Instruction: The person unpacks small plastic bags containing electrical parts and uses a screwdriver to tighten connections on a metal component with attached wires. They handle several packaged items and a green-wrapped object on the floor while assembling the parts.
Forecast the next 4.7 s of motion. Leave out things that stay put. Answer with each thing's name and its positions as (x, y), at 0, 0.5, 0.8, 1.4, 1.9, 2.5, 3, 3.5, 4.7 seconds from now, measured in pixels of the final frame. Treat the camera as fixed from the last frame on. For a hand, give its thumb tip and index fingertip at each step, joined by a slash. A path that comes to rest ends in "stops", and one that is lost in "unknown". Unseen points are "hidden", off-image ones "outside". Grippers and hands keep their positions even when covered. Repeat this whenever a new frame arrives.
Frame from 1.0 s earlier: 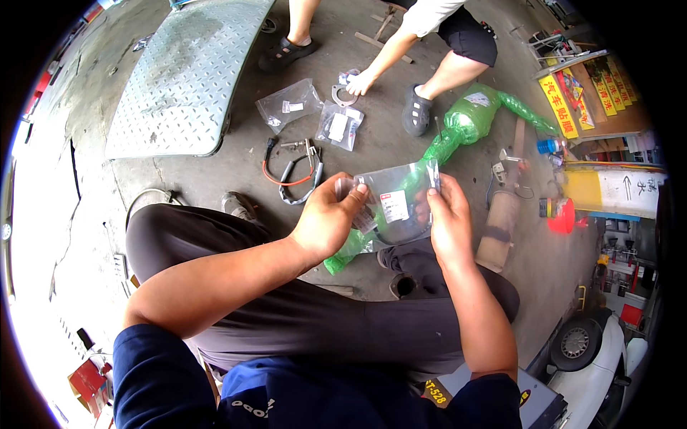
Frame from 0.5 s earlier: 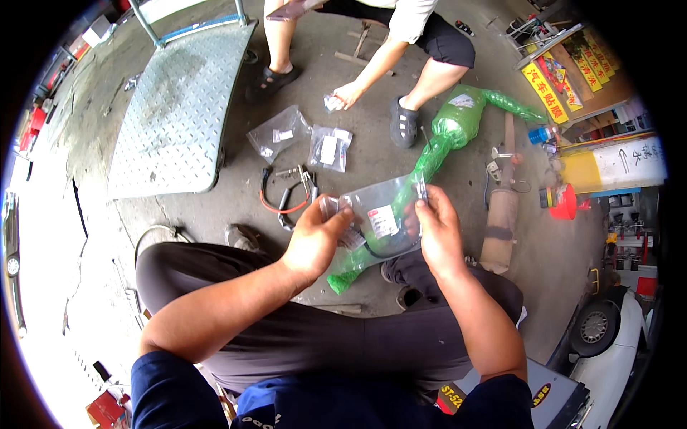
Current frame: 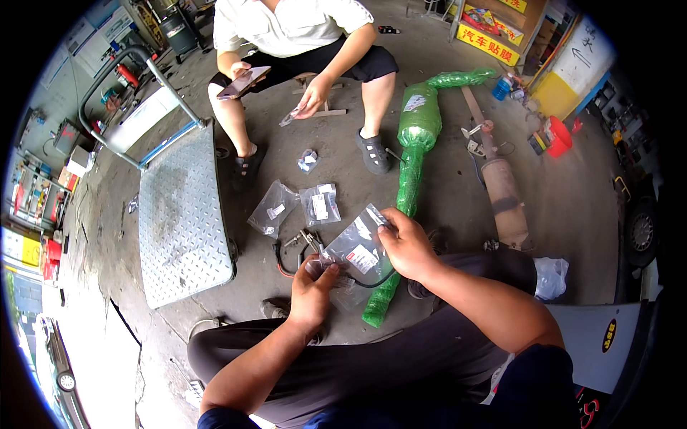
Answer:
clear labeled plastic bag with black sensor cable: (357, 258) (351, 272) (334, 279) (337, 210) (337, 210) (337, 210) (337, 210) (337, 210) hidden
small crumpled plastic parts bag: (308, 160) (308, 160) (308, 160) (308, 160) (305, 159) (335, 178) (326, 192) (326, 192) hidden
small black plastic sensor: hidden hidden hidden hidden hidden hidden (385, 188) (380, 190) (331, 251)
left hand: (335, 265)/(334, 260) (346, 267)/(343, 267) (332, 260)/(332, 264) (302, 228)/(299, 229) (305, 170)/(293, 157) (328, 183)/(324, 175) (346, 235)/(352, 223) (381, 199)/(375, 190) (342, 265)/(332, 239)
right hand: (379, 228)/(377, 221) (367, 254)/(362, 240) (375, 293)/(375, 273) (401, 295)/(392, 274) (396, 264)/(385, 258) (389, 265)/(380, 252) (398, 303)/(384, 280) (401, 284)/(387, 269) (360, 238)/(350, 228)

